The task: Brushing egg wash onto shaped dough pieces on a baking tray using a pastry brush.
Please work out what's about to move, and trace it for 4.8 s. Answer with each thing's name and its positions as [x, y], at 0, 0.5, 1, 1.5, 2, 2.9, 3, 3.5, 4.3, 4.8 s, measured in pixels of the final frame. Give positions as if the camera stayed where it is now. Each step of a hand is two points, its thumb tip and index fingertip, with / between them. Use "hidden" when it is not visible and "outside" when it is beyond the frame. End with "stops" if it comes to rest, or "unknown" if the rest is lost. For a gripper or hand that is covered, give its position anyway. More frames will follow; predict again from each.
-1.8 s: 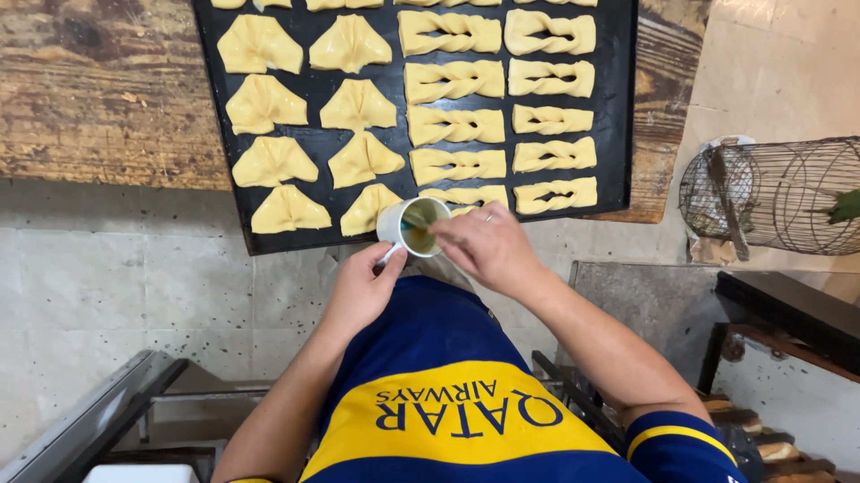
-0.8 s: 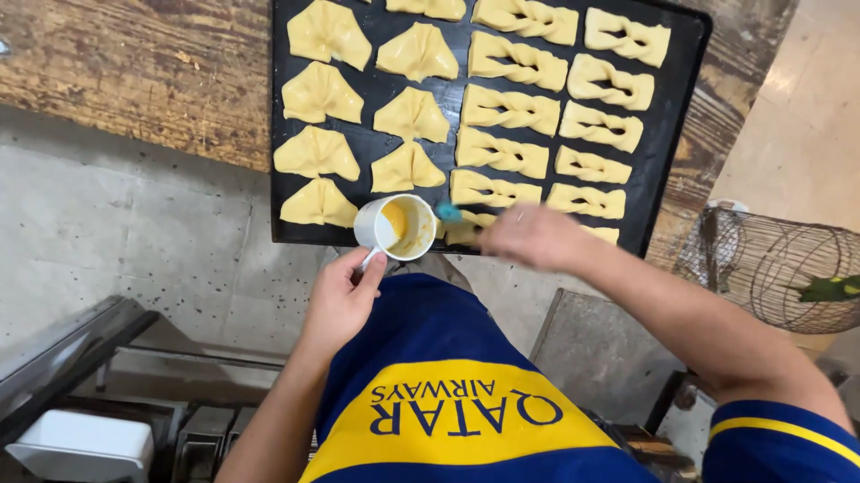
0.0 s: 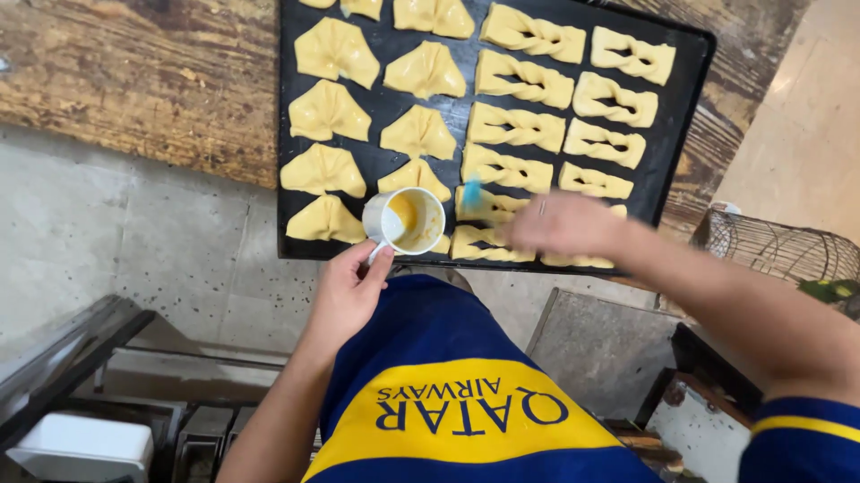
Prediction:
white mug: [404, 221] [396, 206] [397, 200] [491, 216] [554, 270] [513, 285] [510, 284] [507, 264] [532, 218] [562, 194]
pastry brush with blue bristles: [493, 213] [487, 226] [486, 212] [528, 234] [588, 268] [553, 260] [573, 199] [576, 164] [632, 189] [581, 194]
left hand: [389, 248]/[392, 276] [383, 238]/[379, 269] [383, 230]/[379, 259] [478, 234]/[456, 256] [543, 290]/[536, 314] [505, 314]/[512, 328] [502, 311]/[511, 327] [499, 291]/[508, 308] [526, 247]/[524, 272] [557, 218]/[551, 242]
right hand: [516, 261]/[504, 259] [510, 256]/[498, 251] [503, 244]/[493, 235] [543, 253]/[536, 240] [594, 271]/[587, 260] [577, 268]/[563, 263] [579, 273]/[566, 269] [586, 200]/[580, 194] [700, 206]/[671, 192] [586, 208]/[579, 193]

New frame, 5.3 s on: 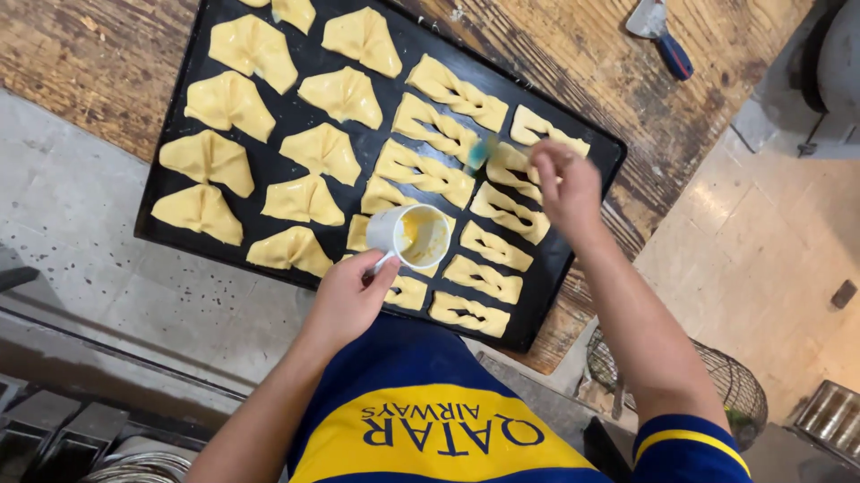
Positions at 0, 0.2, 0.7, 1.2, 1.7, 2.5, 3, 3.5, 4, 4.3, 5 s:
white mug: [408, 235] [394, 232] [391, 226] [481, 282] [479, 318] [435, 314] [444, 297] [492, 277] [508, 265] [476, 254] [446, 244]
pastry brush with blue bristles: [511, 156] [489, 175] [466, 238] [505, 286] [530, 338] [558, 245] [576, 224] [502, 288] [586, 216] [560, 222] [552, 219]
left hand: [396, 263]/[383, 291] [380, 259]/[372, 287] [376, 257]/[369, 288] [466, 300]/[447, 322] [464, 329]/[444, 349] [418, 339]/[414, 360] [428, 322]/[420, 345] [482, 299]/[464, 316] [496, 287]/[476, 305] [457, 277]/[441, 301] [428, 271]/[419, 299]
right hand: [535, 157]/[528, 157] [515, 178]/[510, 175] [484, 261]/[479, 256] [508, 302]/[505, 287] [555, 344]/[540, 339] [569, 261]/[566, 248] [591, 238]/[587, 231] [497, 308]/[499, 294] [617, 217]/[602, 215] [574, 241]/[569, 230] [564, 240]/[560, 232]

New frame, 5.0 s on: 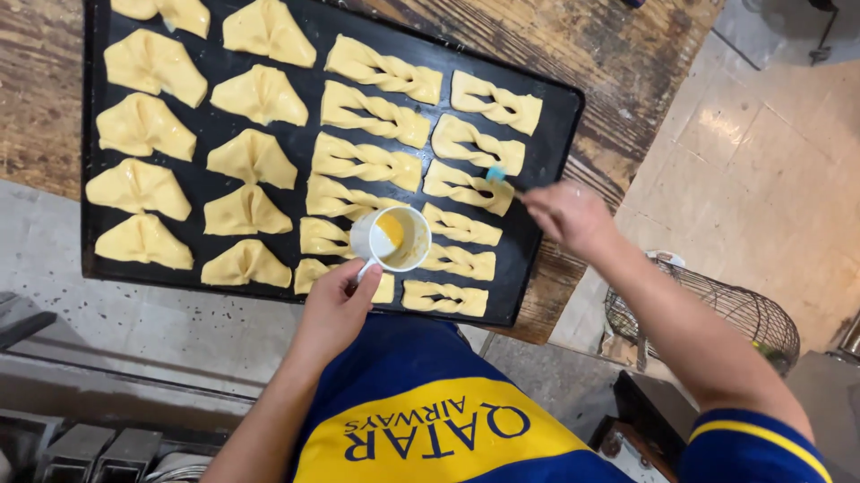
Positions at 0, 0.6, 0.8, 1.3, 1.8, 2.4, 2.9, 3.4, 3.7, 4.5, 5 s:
white mug: [391, 237] [402, 266] [387, 284] [357, 306] [365, 309] [388, 309] [378, 296] [359, 287] [384, 284] [365, 257] [361, 238]
pastry brush with blue bristles: [513, 189] [431, 267] [478, 269] [450, 307] [440, 305] [415, 313] [470, 272] [476, 287] [411, 297] [463, 232] [504, 235]
left hand: [377, 269]/[371, 299] [394, 292]/[383, 312] [379, 311]/[366, 335] [342, 333]/[342, 361] [354, 336]/[351, 362] [379, 330]/[370, 350] [363, 318]/[355, 339] [347, 313]/[338, 339] [377, 308]/[362, 330] [350, 280]/[335, 307] [344, 262]/[332, 289]
right hand: [529, 209]/[524, 201] [437, 271]/[432, 261] [524, 264]/[505, 260] [467, 297]/[462, 297] [461, 300]/[455, 294] [413, 321]/[409, 310] [483, 266]/[483, 264] [517, 299]/[505, 290] [408, 303]/[406, 297] [482, 231]/[476, 227] [523, 236]/[516, 233]

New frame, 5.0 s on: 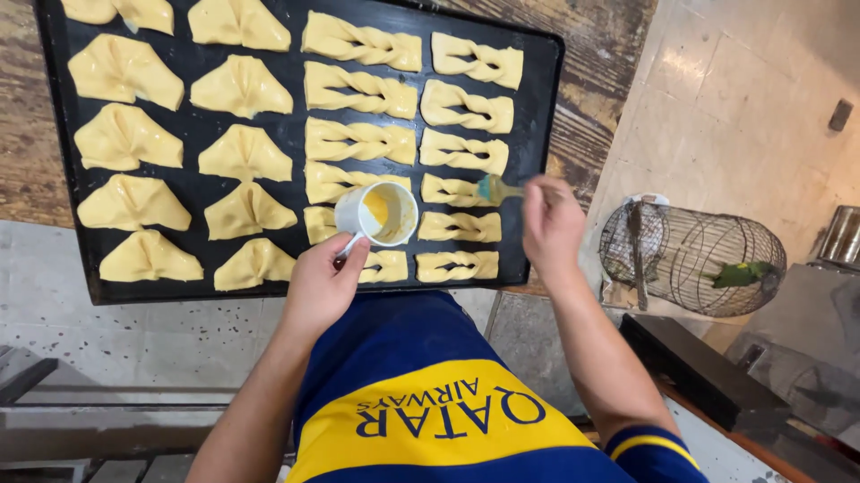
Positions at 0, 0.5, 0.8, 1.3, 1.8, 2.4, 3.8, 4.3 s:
white mug: [376, 215] [409, 194] [395, 188] [347, 159] [341, 166] [404, 167] [381, 178] [375, 179]
pastry brush with blue bristles: [513, 190] [438, 199] [488, 163] [454, 151] [476, 140] [446, 174] [452, 63] [462, 50]
left hand: [364, 241]/[356, 270] [404, 216]/[393, 240] [375, 214]/[368, 239] [320, 190]/[325, 214] [320, 193]/[321, 221] [387, 195]/[378, 218] [361, 203]/[355, 231] [360, 203]/[353, 234]
right hand: [533, 188]/[525, 186] [437, 202]/[438, 194] [530, 158]/[513, 157] [453, 160]/[453, 154] [486, 144]/[485, 137] [465, 184]/[459, 181] [463, 83]/[459, 79] [472, 78]/[464, 75]

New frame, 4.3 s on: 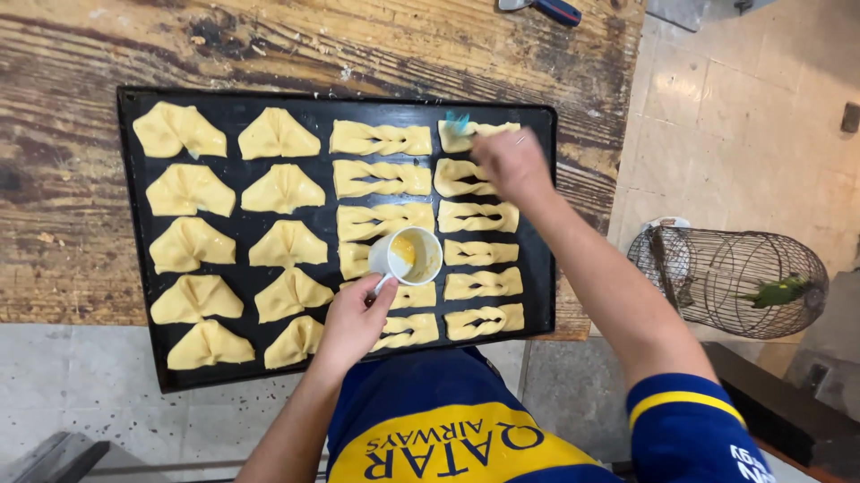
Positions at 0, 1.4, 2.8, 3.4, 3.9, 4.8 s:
white mug: [406, 256] [407, 235] [410, 275] [395, 331] [373, 340] [249, 262]
pastry brush with blue bristles: [468, 131] [494, 140] [441, 266] [419, 345] [385, 346] [357, 138]
left hand: [394, 280]/[390, 308] [396, 265]/[395, 291] [408, 299]/[405, 322] [396, 358]/[396, 379] [375, 365]/[376, 381] [233, 294]/[235, 324]
right hand: [479, 153]/[472, 151] [506, 139]/[507, 135] [453, 269]/[444, 255] [424, 357]/[418, 349] [393, 359]/[383, 346] [359, 139]/[358, 131]

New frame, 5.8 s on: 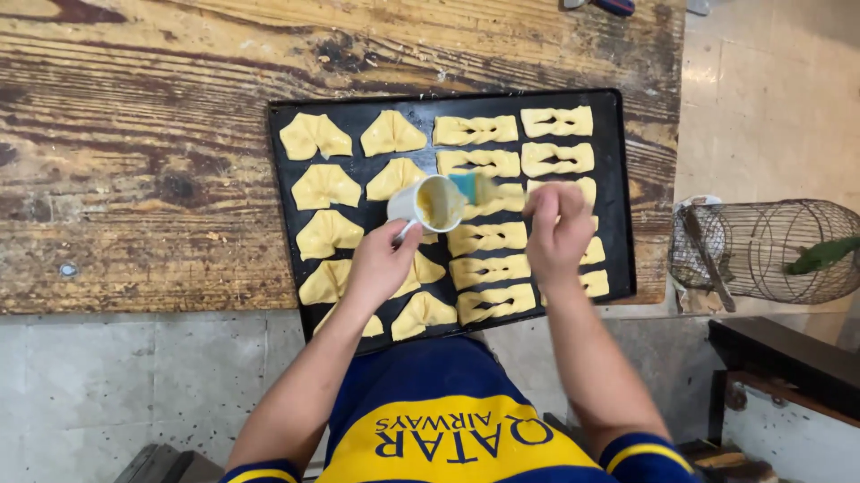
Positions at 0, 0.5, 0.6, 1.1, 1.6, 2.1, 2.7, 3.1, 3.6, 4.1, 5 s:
white mug: [426, 204] [440, 195] [435, 190] [419, 194] [430, 193] [457, 188] [433, 201] [428, 211] [412, 202] [413, 206] [399, 209]
pastry brush with blue bristles: [500, 193] [496, 179] [511, 163] [478, 156] [530, 196] [483, 208] [493, 174] [479, 189] [461, 172] [503, 186] [495, 203]
left hand: [421, 229]/[420, 245] [436, 217]/[433, 234] [431, 211]/[430, 230] [405, 222]/[406, 247] [426, 225]/[413, 243] [455, 226]/[438, 242] [416, 227]/[420, 244] [404, 240]/[410, 259] [387, 232]/[391, 257] [392, 237]/[385, 267] [376, 238]/[378, 260]
right hand: [549, 191]/[530, 201] [532, 167]/[516, 177] [549, 156]/[529, 161] [486, 158]/[486, 151] [571, 213]/[553, 213] [493, 197]/[482, 198] [506, 185]/[500, 177] [492, 193]/[493, 189] [474, 164]/[465, 170] [522, 172]/[506, 188] [505, 160]/[512, 167]

